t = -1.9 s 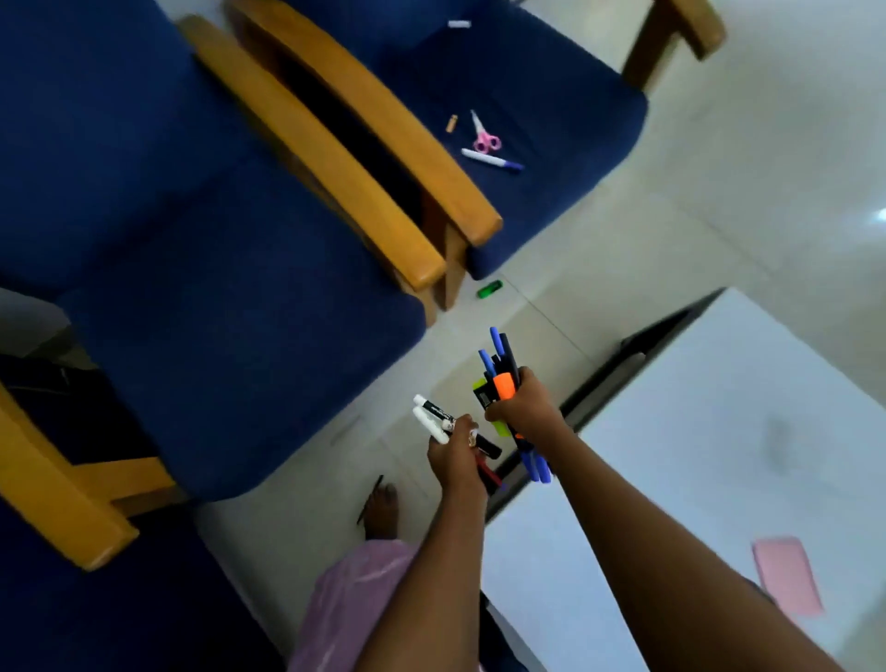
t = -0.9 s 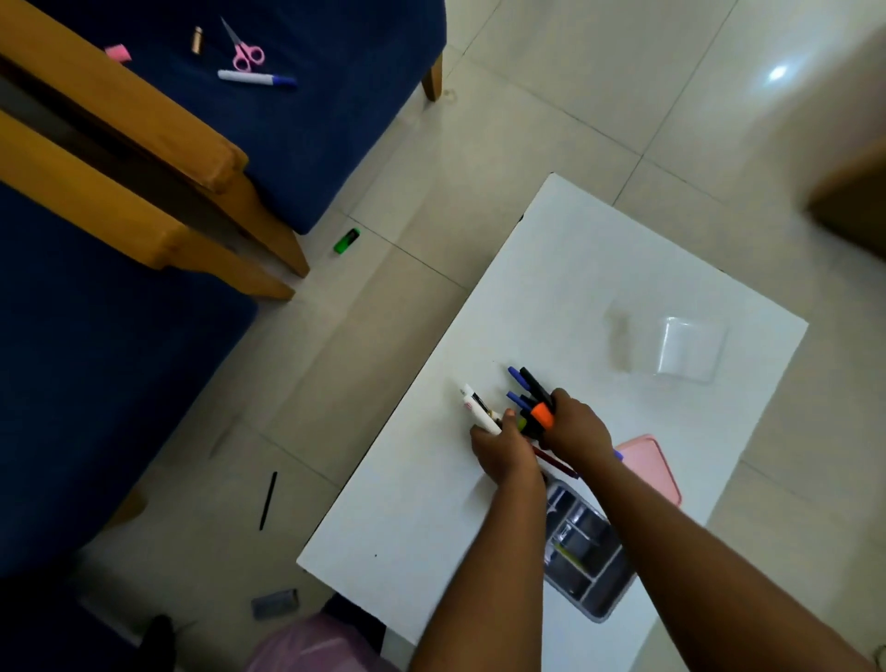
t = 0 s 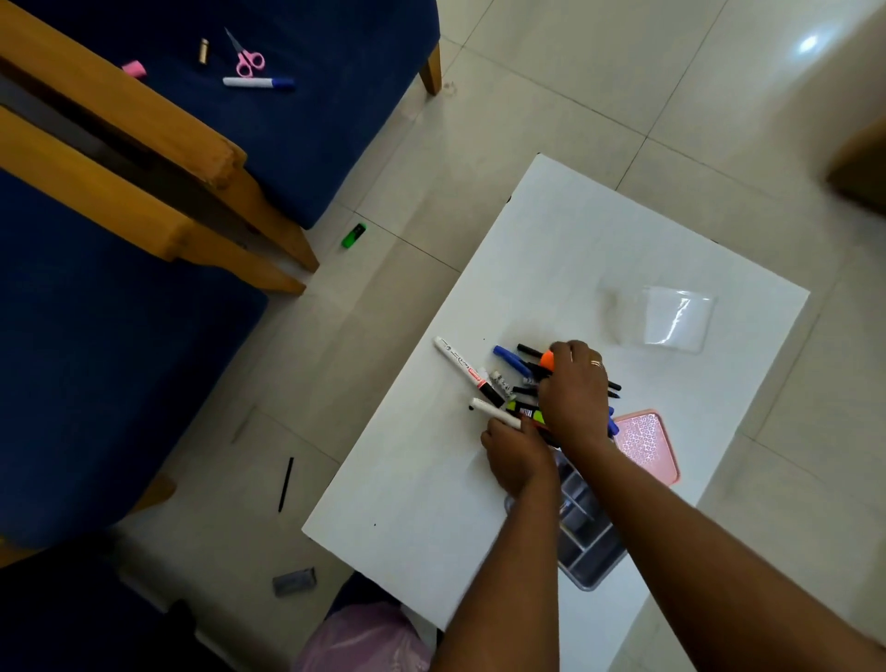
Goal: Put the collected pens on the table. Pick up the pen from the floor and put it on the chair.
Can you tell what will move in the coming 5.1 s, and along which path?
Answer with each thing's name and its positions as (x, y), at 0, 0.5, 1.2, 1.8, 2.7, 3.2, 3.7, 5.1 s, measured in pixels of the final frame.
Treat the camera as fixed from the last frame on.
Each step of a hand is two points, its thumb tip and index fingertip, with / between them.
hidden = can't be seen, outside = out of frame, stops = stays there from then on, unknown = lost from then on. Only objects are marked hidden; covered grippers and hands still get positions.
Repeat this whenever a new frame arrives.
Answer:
bunch of blue and black pens: (537, 380) (564, 399) (532, 386) (489, 430) hidden hidden hidden hidden
bunch of white markers: (491, 396) (475, 376) (506, 416) (506, 416) hidden hidden hidden hidden
orange highlighter: (550, 362) (569, 368) (569, 368) (569, 368) hidden hidden hidden hidden
thin black pen: (285, 484) (285, 484) (285, 484) (285, 484) (283, 486) (240, 561) outside (209, 40)
small gray and purple case: (293, 582) (293, 582) (293, 582) (293, 582) (276, 585) (251, 601) outside outside
left hand: (521, 418)/(507, 424) (489, 446)/(495, 446) (489, 449)/(492, 440) (245, 526)/(272, 520) (291, 560)/(279, 594) (252, 588)/(244, 588) outside outside
right hand: (554, 381)/(556, 358) (489, 387)/(491, 381) (539, 410)/(534, 391) (304, 502)/(303, 499) (283, 494)/(276, 486) (238, 568)/(241, 555) outside (209, 36)/(219, 46)

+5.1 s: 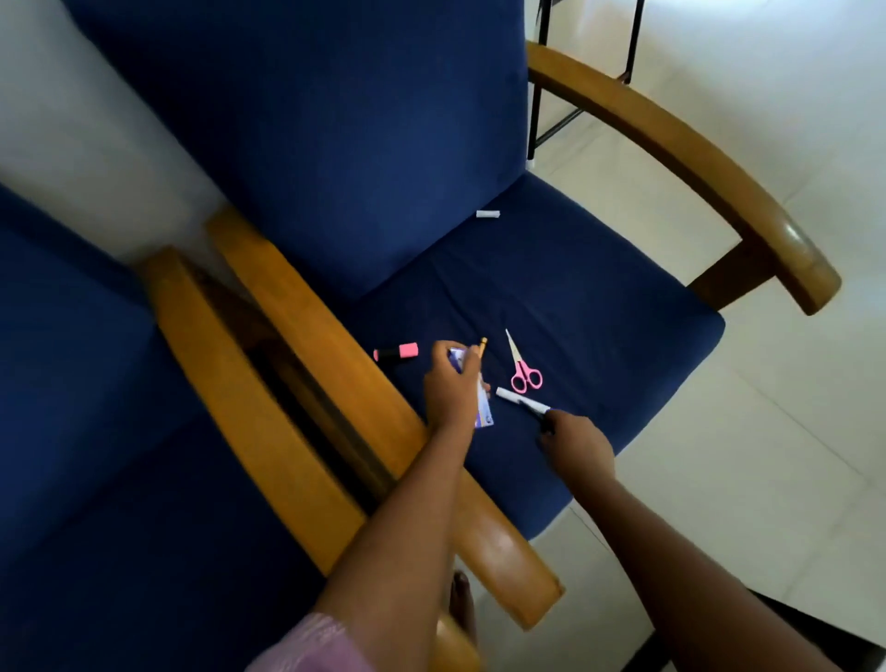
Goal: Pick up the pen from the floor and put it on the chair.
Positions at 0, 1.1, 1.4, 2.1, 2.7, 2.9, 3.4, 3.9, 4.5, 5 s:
thin black pen: (534, 413) (515, 338) hidden hidden hidden (529, 299) (646, 430) hidden hidden (621, 549)
small gray and purple case: (473, 389) (443, 358) (456, 360) (460, 382) (449, 377) (454, 380) (568, 460) (588, 570) (528, 500) (532, 595)
white marker with blue cap: (529, 405) (514, 350) (527, 308) (471, 209) (502, 257) (539, 304) (646, 455) (666, 576) (616, 551) (623, 560)
pink scissors: (522, 369) (515, 380) hidden hidden (502, 272) (536, 339) (622, 482) (634, 613) (598, 586) (605, 597)
pink highlighter: (396, 353) (444, 349) (461, 345) (493, 341) (535, 394) (553, 417) (608, 488) hidden hidden (552, 598)
copper-colored battery: (482, 348) (482, 348) (482, 348) (497, 346) (492, 344) (487, 335) (584, 450) (601, 574) (533, 503) (563, 578)
white battery: (487, 213) (487, 213) (487, 213) (505, 265) (523, 315) (529, 334) hidden hidden hidden hidden
green highlighter: (518, 492) (518, 492) (518, 492) (518, 492) (518, 492) (518, 492) (518, 492) (518, 492) (528, 485) (557, 553)
left hand: (481, 350)/(471, 359) (452, 358)/(434, 353) (470, 353)/(463, 353) (488, 348)/(471, 338) (487, 344)/(477, 339) (491, 343)/(484, 340) (605, 458)/(592, 453) (605, 586)/(592, 570) (533, 514)/(527, 495) (567, 595)/(557, 571)
right hand: (550, 430)/(546, 427) (510, 370)/(521, 350) (530, 320)/(536, 315) (488, 216)/(479, 209) (510, 275)/(513, 261) (519, 315)/(524, 310) (612, 445)/(627, 453) (653, 580)/(653, 577) (610, 560)/(609, 557) (609, 568)/(612, 566)

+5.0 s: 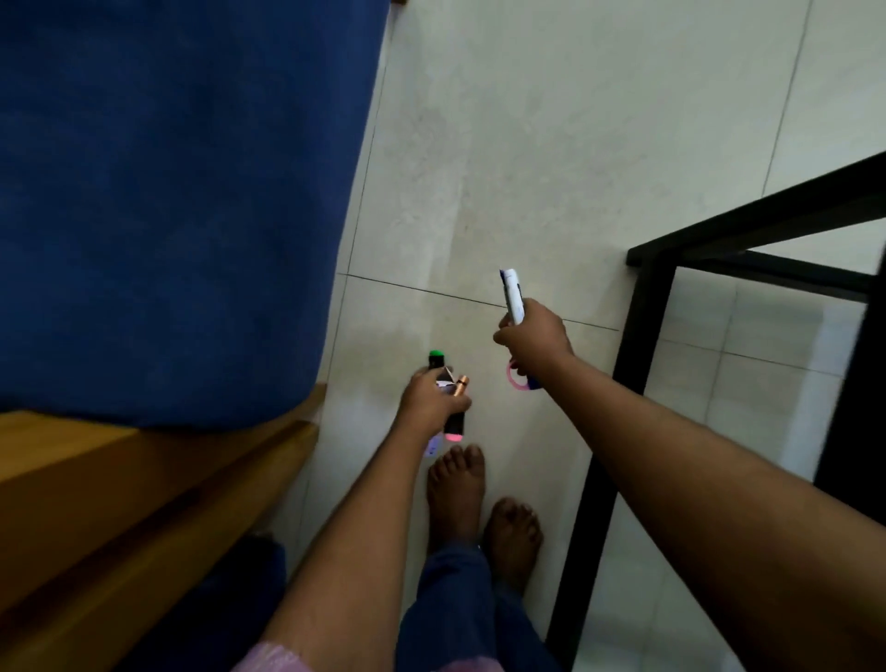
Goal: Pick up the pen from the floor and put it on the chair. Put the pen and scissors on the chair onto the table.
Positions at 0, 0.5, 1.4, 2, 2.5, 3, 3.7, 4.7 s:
thin black pen: (505, 295) (508, 417) hidden hidden hidden hidden hidden outside
small gray and purple case: (436, 432) outside outside hidden hidden hidden outside outside
white marker with blue cap: (516, 308) (434, 521) hidden hidden hidden hidden hidden hidden
pink scissors: (518, 373) (489, 620) outside hidden hidden hidden outside hidden
pink highlighter: (455, 421) outside hidden hidden hidden hidden hidden outside
copper-colored battery: (461, 385) (405, 619) hidden hidden hidden hidden hidden outside
green highlighter: (436, 362) (306, 613) hidden hidden hidden hidden outside outside
left hand: (473, 404)/(454, 381) (491, 645)/(467, 616) outside unknown
right hand: (502, 332)/(505, 326) (302, 553)/(418, 552) unknown

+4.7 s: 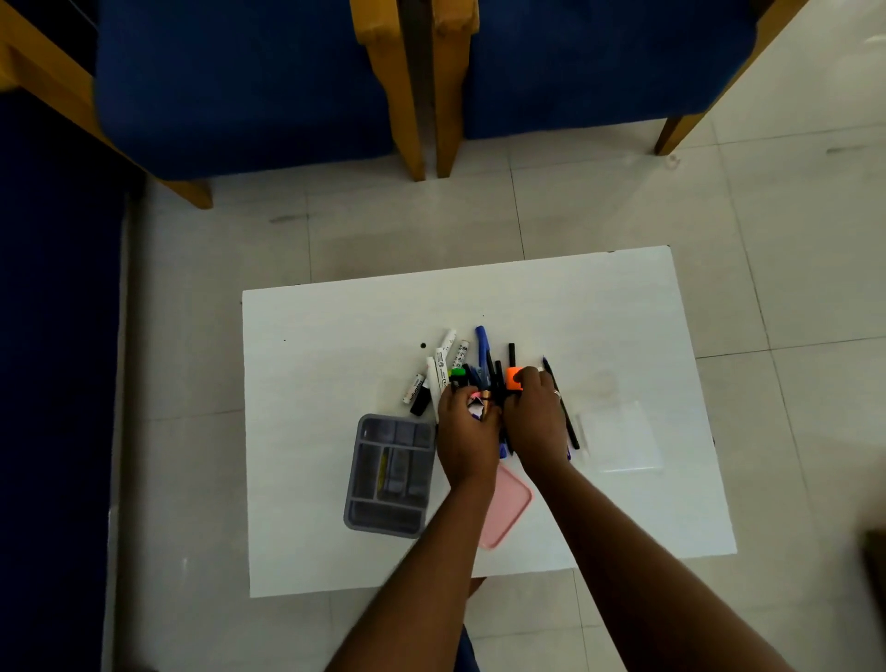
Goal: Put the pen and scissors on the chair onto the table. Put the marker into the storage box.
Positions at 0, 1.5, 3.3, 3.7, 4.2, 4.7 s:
small gray and purple case: (478, 410) (456, 442) hidden (475, 568) stops
pink highlighter: (475, 396) (511, 422) (536, 514) (536, 514) (487, 517) (428, 520)
copper-colored battery: (486, 399) (504, 381) stops
green highlighter: (458, 377) (477, 399) stops
gray compartment storage box: (392, 474) (392, 474) (392, 474) (374, 484) (391, 506) (389, 497)
left hand: (491, 400)/(478, 386) (474, 449)/(478, 438) (505, 466)/(504, 471) (440, 439)/(392, 409) (439, 488)/(440, 437) (283, 467)/(291, 454)
right hand: (518, 395)/(518, 383) (489, 450)/(490, 443) (523, 507)/(545, 526) (513, 426)/(510, 396) (500, 414)/(499, 381) (430, 441)/(417, 432)

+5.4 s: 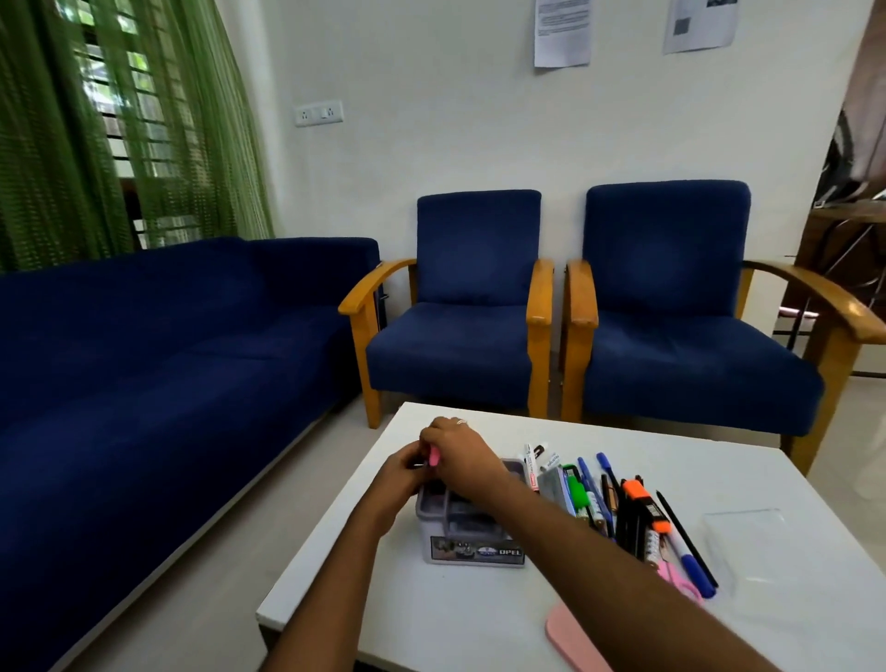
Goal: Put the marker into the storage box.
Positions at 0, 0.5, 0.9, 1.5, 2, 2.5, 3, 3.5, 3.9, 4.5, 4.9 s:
orange highlighter: (645, 506) (645, 506) (645, 506) (645, 506) (645, 506) (645, 506) (645, 506) (607, 436) (448, 472) (442, 481) (439, 486)
pink highlighter: (435, 456) (450, 477) stops
green highlighter: (577, 492) (577, 492) (578, 487) (451, 452) (439, 462) (435, 476) (456, 495) stops
gray compartment storage box: (471, 515) (482, 507) (480, 506) (477, 512) (477, 511) (479, 503) stops
left hand: (434, 463)/(438, 452) (456, 458)/(449, 457) (441, 462)/(436, 450) (435, 476)/(438, 461) (432, 462)/(442, 450) (433, 469)/(448, 448) (441, 466)/(446, 453) (441, 471)/(446, 455) (434, 475)/(443, 455) (440, 471)/(444, 459) (436, 482)/(442, 456)
right hand: (428, 453)/(421, 441) (585, 473)/(573, 457) (578, 494)/(568, 472) (458, 450)/(441, 432) (446, 451)/(434, 422) (430, 458)/(442, 420) (540, 427)/(547, 406) (601, 450)/(605, 430) (446, 456)/(439, 444) (431, 481)/(432, 437) (430, 473)/(450, 437)

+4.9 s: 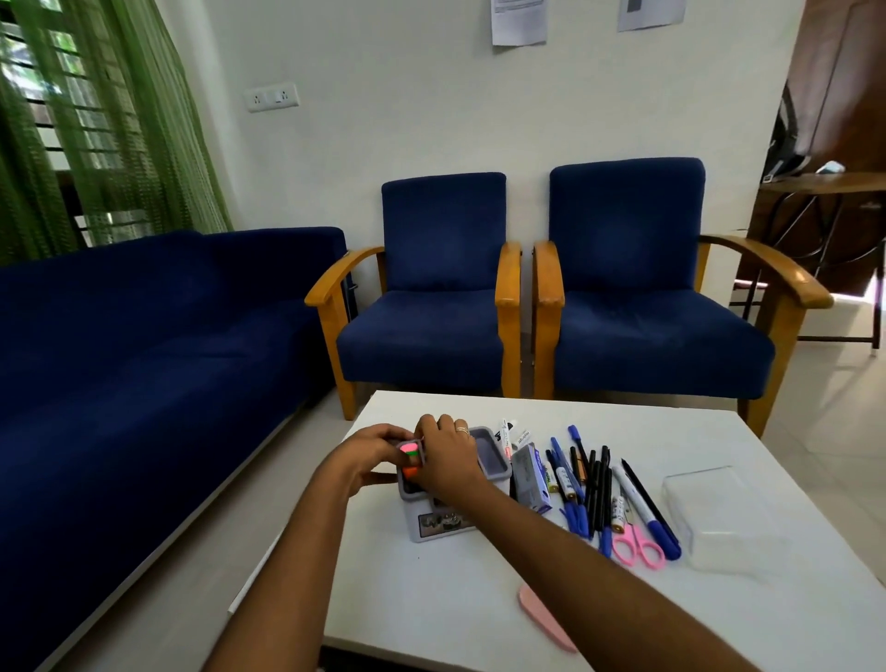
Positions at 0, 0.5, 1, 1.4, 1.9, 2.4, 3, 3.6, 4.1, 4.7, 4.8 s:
orange highlighter: (411, 470) (373, 479) (372, 478) (372, 478) (372, 478) (372, 478) (372, 478) (372, 478) hidden hidden hidden
yellow highlighter: hidden hidden hidden hidden hidden (546, 480) (442, 402) (378, 455) (371, 462) (369, 470) (365, 470)
gray compartment storage box: (454, 485) (413, 484) (413, 481) (413, 481) (414, 481) (415, 480) (414, 481) (413, 490) (414, 481) stops
left hand: (407, 466)/(413, 440) (362, 469)/(372, 444) (368, 466)/(373, 446) (368, 465)/(373, 446) (368, 465)/(373, 444) (369, 466)/(372, 444) (368, 465)/(372, 444) (360, 466)/(372, 442) (361, 462)/(369, 441) stops
right hand: (400, 458)/(419, 421) (373, 438)/(384, 421) (546, 427)/(542, 418) (545, 447)/(537, 439) (536, 460)/(532, 450) (529, 453)/(539, 450) (450, 407)/(462, 393) (379, 459)/(368, 428) (366, 471)/(367, 438) stops

